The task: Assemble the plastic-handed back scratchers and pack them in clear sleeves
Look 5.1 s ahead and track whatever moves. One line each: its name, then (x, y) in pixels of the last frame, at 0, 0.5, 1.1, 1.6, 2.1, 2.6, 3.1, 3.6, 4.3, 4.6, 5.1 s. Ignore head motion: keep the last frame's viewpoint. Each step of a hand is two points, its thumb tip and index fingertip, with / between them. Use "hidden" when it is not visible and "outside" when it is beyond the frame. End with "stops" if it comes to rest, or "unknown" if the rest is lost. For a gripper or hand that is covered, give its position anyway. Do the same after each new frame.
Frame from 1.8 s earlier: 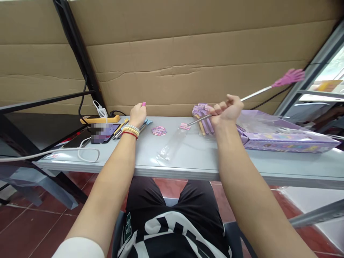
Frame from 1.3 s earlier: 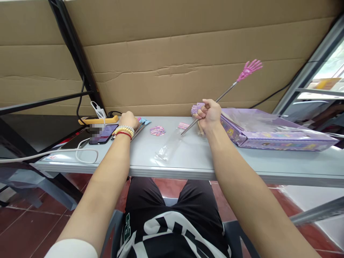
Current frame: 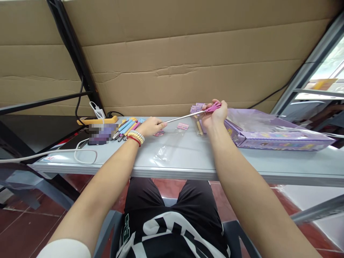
telescopic back scratcher with pink hand: (191, 115) (176, 116) (133, 121) (134, 125) (133, 127) (133, 129) (133, 129) (133, 129) hidden hidden hidden
clear plastic sleeve: (169, 145) (169, 145) (169, 145) (169, 145) (169, 145) (168, 145) (173, 160) (171, 165) (173, 162) (164, 156) (160, 158)
small pink label card: (183, 126) (183, 126) hidden hidden hidden (181, 126) (173, 130) (172, 128) (171, 125) (170, 126) (191, 111)
left hand: (168, 123)/(158, 129) (168, 122)/(167, 125) (133, 125)/(127, 123) (136, 125)/(128, 122) (147, 117)/(145, 118) (166, 132)/(164, 134) (169, 131)/(166, 126) (169, 131)/(168, 121) (167, 128)/(170, 119) (167, 127)/(170, 118) (160, 125)/(163, 114)
right hand: (221, 97)/(213, 102) (191, 100)/(182, 114) (177, 108)/(177, 121) (174, 111)/(175, 124) (174, 112)/(175, 124) (178, 132)/(183, 126) (172, 137)/(171, 130) (171, 120)/(175, 123) (173, 122)/(174, 121) (171, 123)/(173, 125) (190, 111)/(193, 113)

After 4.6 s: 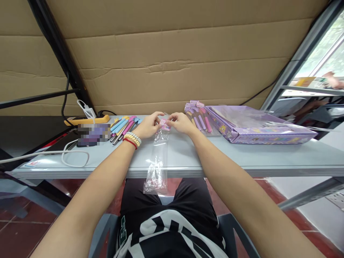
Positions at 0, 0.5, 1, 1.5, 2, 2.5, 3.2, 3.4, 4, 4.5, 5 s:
clear plastic sleeve: (159, 156) (155, 158) (160, 150) (169, 119) (173, 118) (162, 124) (216, 69) (244, 75) hidden hidden hidden
small pink label card: (164, 125) (185, 109) (158, 130) (156, 131) hidden hidden hidden hidden hidden hidden hidden
telescopic back scratcher with pink hand: (206, 120) (206, 120) (206, 120) (206, 120) (206, 120) (206, 120) (206, 120) (206, 120) (206, 120) (204, 117) (178, 103)
pink handle grip: (208, 125) (208, 125) (208, 125) (208, 125) (208, 125) (208, 125) (208, 125) (208, 125) (208, 125) (197, 118) (186, 112)
clear plastic sleeve: (206, 120) (206, 120) (206, 120) (206, 120) (206, 120) (206, 120) (206, 120) (206, 120) (206, 120) (204, 117) (176, 99)
left hand: (161, 126)/(165, 116) (154, 124)/(157, 112) (150, 117)/(150, 109) (151, 114)/(149, 112) (152, 128)/(152, 124) (155, 115)/(151, 122) (150, 112)/(149, 113) (152, 114)/(151, 115) (155, 122)/(155, 122) (155, 124)/(155, 126) (162, 119)/(159, 125)
right hand: (166, 122)/(168, 123) (185, 109)/(187, 111) (159, 129)/(160, 126) (169, 119)/(170, 117) (171, 117)/(174, 115) (162, 126)/(164, 121) (215, 87)/(217, 81) (234, 83)/(237, 83) (235, 99)/(242, 102) (201, 120)/(205, 118) (186, 112)/(185, 111)

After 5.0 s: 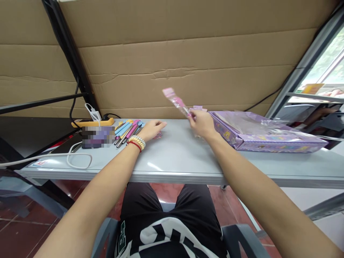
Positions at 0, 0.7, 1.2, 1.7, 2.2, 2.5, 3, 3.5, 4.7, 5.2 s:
telescopic back scratcher with pink hand: (182, 108) (156, 116) (156, 115) (156, 115) (163, 115) (174, 111) (186, 119) (175, 131) (179, 134) (179, 134)
pink handle grip: (190, 117) (169, 122) (169, 119) (169, 119) (176, 117) (187, 110) (193, 117) (182, 135) (185, 137) (185, 137)
clear plastic sleeve: (180, 105) (146, 111) (145, 109) (146, 111) (154, 112) (153, 111) (150, 116) (146, 118) (175, 150) (174, 150)
small pink label card: (169, 93) (125, 105) (122, 104) (125, 106) (130, 108) (123, 110) (133, 108) (142, 103) (171, 136) (177, 127)
left hand: (166, 124)/(163, 129) (161, 112)/(158, 117) (155, 111)/(156, 115) (157, 112)/(156, 116) (138, 107)/(137, 109) (129, 110)/(130, 111) (138, 111)/(135, 112) (142, 103)/(146, 110) (177, 136)/(168, 140) (169, 141)/(169, 133)
right hand: (190, 117)/(188, 116) (177, 128)/(179, 128) (180, 124)/(178, 125) (177, 125)/(176, 124) (185, 120)/(187, 120) (194, 109)/(197, 112) (199, 116)/(202, 115) (189, 141)/(193, 141) (175, 132)/(177, 134) (177, 124)/(181, 128)

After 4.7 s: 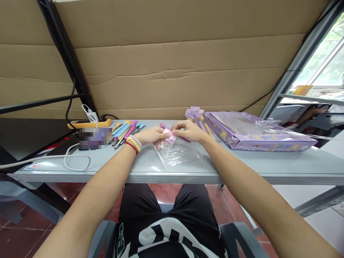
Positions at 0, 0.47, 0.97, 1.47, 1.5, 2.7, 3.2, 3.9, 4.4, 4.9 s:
telescopic back scratcher with pink hand: (177, 134) (177, 134) (177, 134) (177, 134) (177, 134) (177, 134) (171, 130) (171, 121) (189, 114) (205, 106)
pink handle grip: (185, 139) (185, 139) (185, 139) (185, 139) (185, 139) (185, 139) (176, 137) (164, 135) (168, 127) (170, 131)
clear plastic sleeve: (173, 150) (172, 150) (138, 123) (156, 128) (155, 128) hidden hidden hidden hidden hidden
small pink label card: (169, 136) (175, 127) (158, 127) hidden hidden hidden hidden hidden hidden hidden
left hand: (175, 137)/(166, 141) (167, 142)/(167, 134) (130, 105)/(130, 105) (151, 118)/(148, 114) (150, 117)/(145, 112) (158, 121)/(155, 117) (157, 128)/(158, 131) (169, 134)/(165, 139) (171, 128)/(166, 134) (175, 134)/(175, 134)
right hand: (173, 132)/(174, 135) (175, 125)/(179, 129) (160, 126)/(166, 128) (159, 125)/(162, 131) (159, 128)/(162, 132) unknown

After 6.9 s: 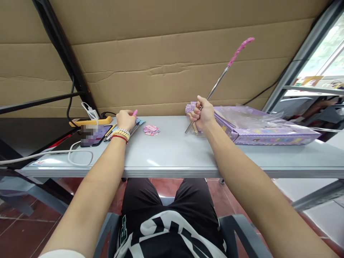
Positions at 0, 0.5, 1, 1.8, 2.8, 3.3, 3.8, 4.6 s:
telescopic back scratcher with pink hand: (218, 82) (215, 82) (212, 84) (198, 113) (181, 114) (185, 114) (183, 115) (181, 116)
pink handle grip: (134, 114) (127, 121) hidden hidden hidden hidden hidden hidden
left hand: (136, 115)/(135, 115) (129, 123)/(126, 121) (133, 115)/(132, 117) (169, 127)/(161, 133) (167, 123)/(161, 130) (120, 130)/(112, 130) (121, 133)/(118, 136) (113, 125)/(113, 126)
right hand: (197, 92)/(200, 106) (191, 96)/(198, 107) (193, 92)/(195, 109) (224, 93)/(210, 108) (171, 110)/(174, 114) (181, 99)/(185, 111) (178, 102)/(181, 115) (173, 105)/(177, 118)

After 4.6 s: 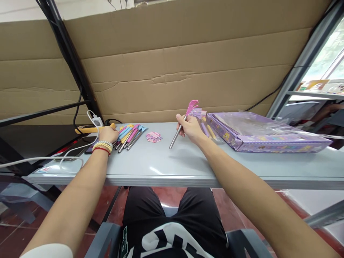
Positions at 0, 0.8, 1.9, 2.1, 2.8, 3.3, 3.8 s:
telescopic back scratcher with pink hand: (183, 123) (126, 119) (135, 131) hidden hidden hidden hidden
left hand: (117, 132)/(116, 133) (127, 123)/(126, 126) (135, 137)/(132, 137) (135, 137)/(132, 137) (138, 135)/(133, 133) (139, 137)/(137, 137) (151, 130)/(149, 130)
right hand: (174, 113)/(179, 125) (179, 109)/(177, 119) (169, 119)/(172, 130) (168, 121)/(171, 132) (167, 123)/(171, 133) (167, 124)/(171, 134) (182, 116)/(185, 124)

